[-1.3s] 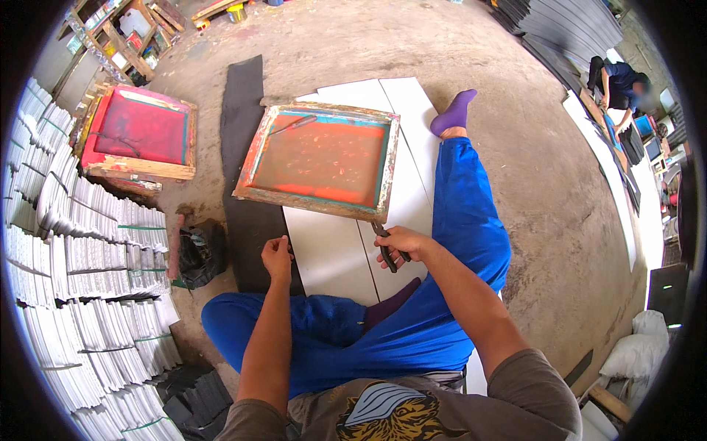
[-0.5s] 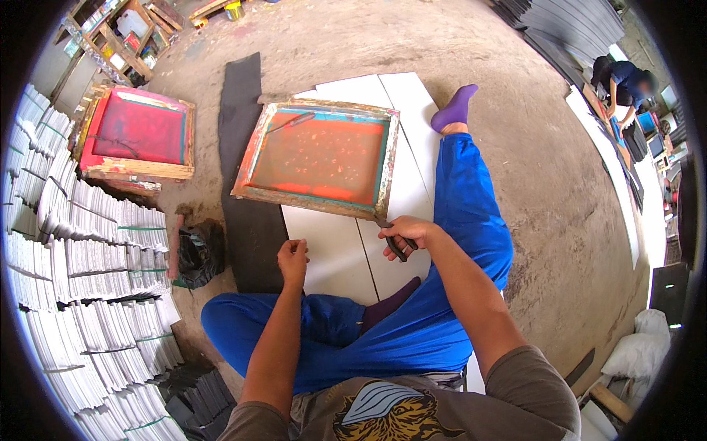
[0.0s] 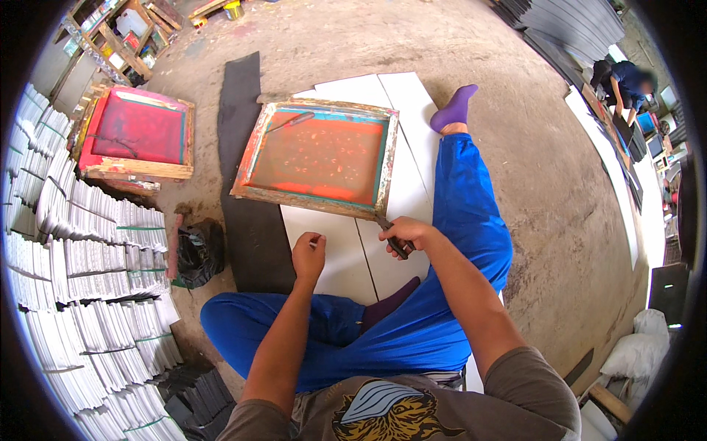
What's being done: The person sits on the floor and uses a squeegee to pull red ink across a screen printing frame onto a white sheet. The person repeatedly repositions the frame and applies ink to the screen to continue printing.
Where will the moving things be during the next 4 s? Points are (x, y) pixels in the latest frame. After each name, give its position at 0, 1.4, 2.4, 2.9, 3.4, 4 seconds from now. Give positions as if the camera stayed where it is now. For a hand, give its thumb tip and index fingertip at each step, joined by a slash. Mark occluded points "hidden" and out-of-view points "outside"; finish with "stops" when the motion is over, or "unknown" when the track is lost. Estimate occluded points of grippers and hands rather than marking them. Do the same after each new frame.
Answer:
black-handled pliers: (392, 237) (332, 259) (385, 236) (392, 238) (387, 231) (371, 237)
left hand: (324, 237)/(319, 235) (307, 234)/(312, 239) (272, 234)/(277, 239) (290, 235)/(294, 239) (300, 237)/(304, 240) (321, 236)/(324, 240)
right hand: (382, 236)/(383, 240) (324, 263)/(327, 266) (373, 234)/(381, 241) (380, 230)/(386, 235) (387, 232)/(390, 231) (362, 241)/(365, 238)

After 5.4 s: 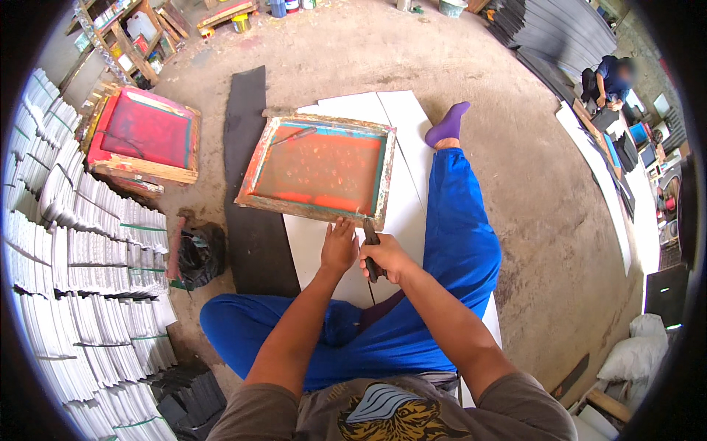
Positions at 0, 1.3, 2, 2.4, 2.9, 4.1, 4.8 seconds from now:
black-handled pliers: (372, 247) (242, 275) (384, 246) (390, 247) (386, 238) (381, 240) (367, 251)
left hand: (355, 237)/(353, 222) (203, 250)/(200, 256) (336, 242)/(332, 238) (350, 248)/(345, 244) (347, 258)/(343, 256) (350, 226)/(349, 212) (347, 234)/(346, 213)
right hand: (360, 253)/(362, 252) (230, 269)/(234, 278) (374, 244)/(380, 250) (385, 241)/(388, 243) (387, 241)/(388, 243) (380, 244)/(383, 242) (363, 257)/(367, 258)

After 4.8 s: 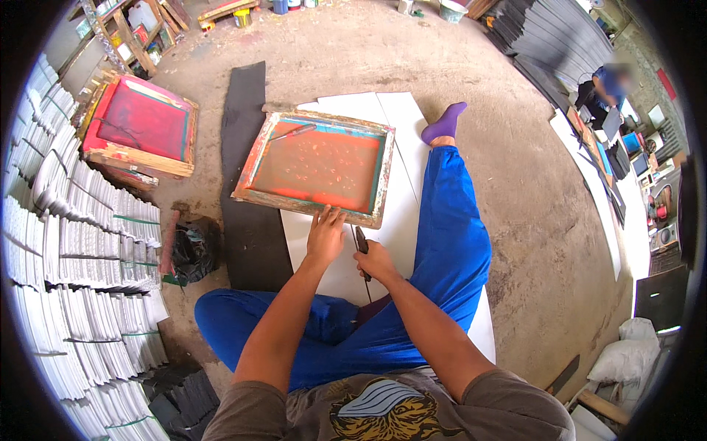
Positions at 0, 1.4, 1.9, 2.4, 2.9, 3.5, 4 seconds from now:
black-handled pliers: (362, 249) (387, 246) (387, 244) (380, 237) (377, 237) (345, 249) (339, 266)
left hand: (343, 232)/(343, 211) (341, 249)/(339, 217) (341, 249)/(340, 218) (343, 249)/(340, 218) (342, 247)/(341, 219) (334, 232)/(334, 232) (266, 237)/(267, 243)
right hand: (359, 255)/(363, 256) (377, 239)/(385, 239) (381, 241)/(387, 243) (383, 244)/(383, 241) (378, 247)/(381, 240) (345, 264)/(350, 259) (331, 266)/(332, 268)

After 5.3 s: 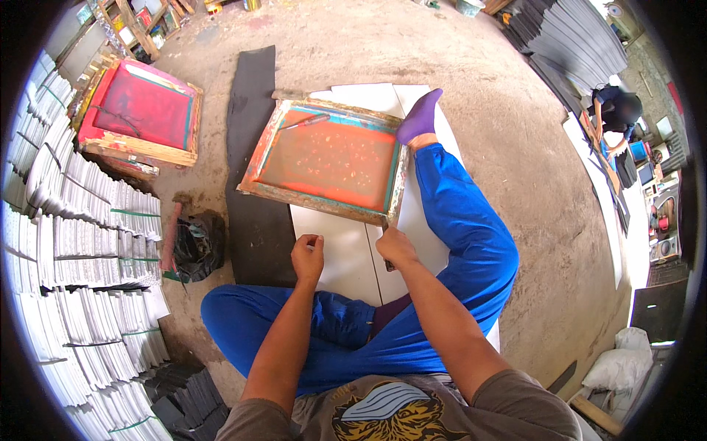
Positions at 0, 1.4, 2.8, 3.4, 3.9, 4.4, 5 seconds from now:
black-handled pliers: (388, 243) (388, 241) (386, 237) (386, 237) (389, 242) (363, 251) (303, 263)
left hand: (320, 237)/(316, 239) (326, 240)/(322, 241) (326, 240)/(322, 243) (324, 240)/(321, 243) (324, 237)/(323, 241) (343, 232)/(346, 232) (269, 225)/(274, 233)
right hand: (385, 241)/(386, 242) (383, 243)/(392, 242) (388, 243)/(389, 239) (384, 244)/(388, 234) (385, 246)/(385, 244) (359, 259)/(360, 258) (294, 264)/(295, 266)

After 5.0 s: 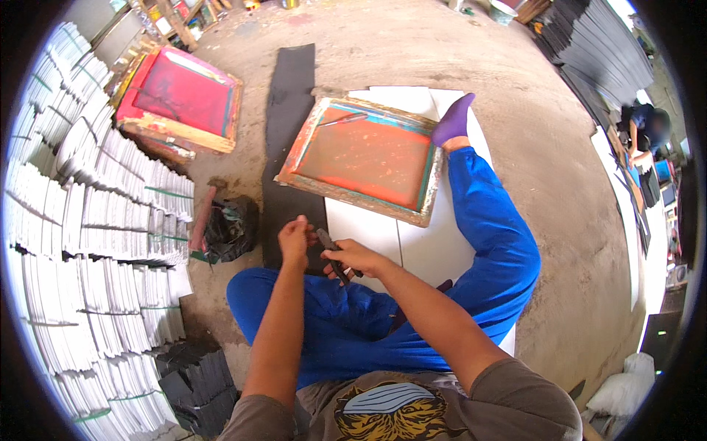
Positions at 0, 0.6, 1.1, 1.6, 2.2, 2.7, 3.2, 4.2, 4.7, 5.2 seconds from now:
black-handled pliers: (333, 254) (421, 246) (422, 243) (418, 237) (383, 254) (431, 244) (440, 240) (421, 235) (407, 243) (414, 247)
left hand: (303, 215)/(307, 223) (318, 221)/(312, 220) (324, 225)/(319, 224) (330, 222)/(325, 221) (365, 235)/(368, 239) (361, 233)/(362, 238) (362, 230)/(364, 236) (360, 230)/(363, 236) (368, 231)/(369, 236) (361, 231)/(365, 237)
right hand: (324, 253)/(324, 256) (412, 239)/(416, 247) (413, 237)/(417, 237) (418, 242)/(420, 239) (381, 264)/(384, 261) (422, 239)/(428, 245) (437, 235)/(439, 242) (423, 240)/(426, 235) (403, 251)/(408, 244) (405, 241)/(409, 248)

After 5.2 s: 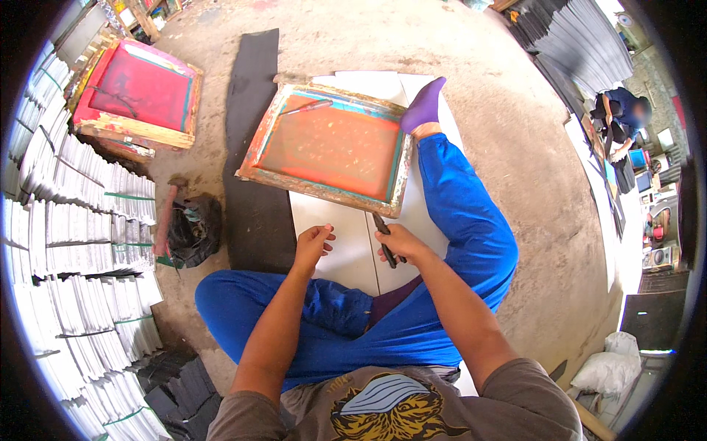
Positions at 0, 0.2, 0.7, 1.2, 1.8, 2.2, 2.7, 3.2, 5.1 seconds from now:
black-handled pliers: (386, 238) (397, 231) (402, 232) (413, 218) (387, 224) (369, 240) (319, 239) (278, 244) (401, 219)
left hand: (329, 225)/(333, 230) (331, 226)/(335, 231) (332, 224)/(335, 231) (333, 225)/(336, 228) (334, 226)/(336, 231) (339, 227)/(340, 230) (301, 220)/(305, 223) (251, 222)/(252, 225) (291, 208)/(297, 214)
right hand: (375, 233)/(380, 239) (386, 227)/(389, 231) (390, 225)/(396, 228) (398, 217)/(411, 221) (385, 232)/(390, 228) (366, 250)/(372, 243) (320, 250)/(323, 248) (268, 245)/(277, 250) (400, 227)/(403, 223)

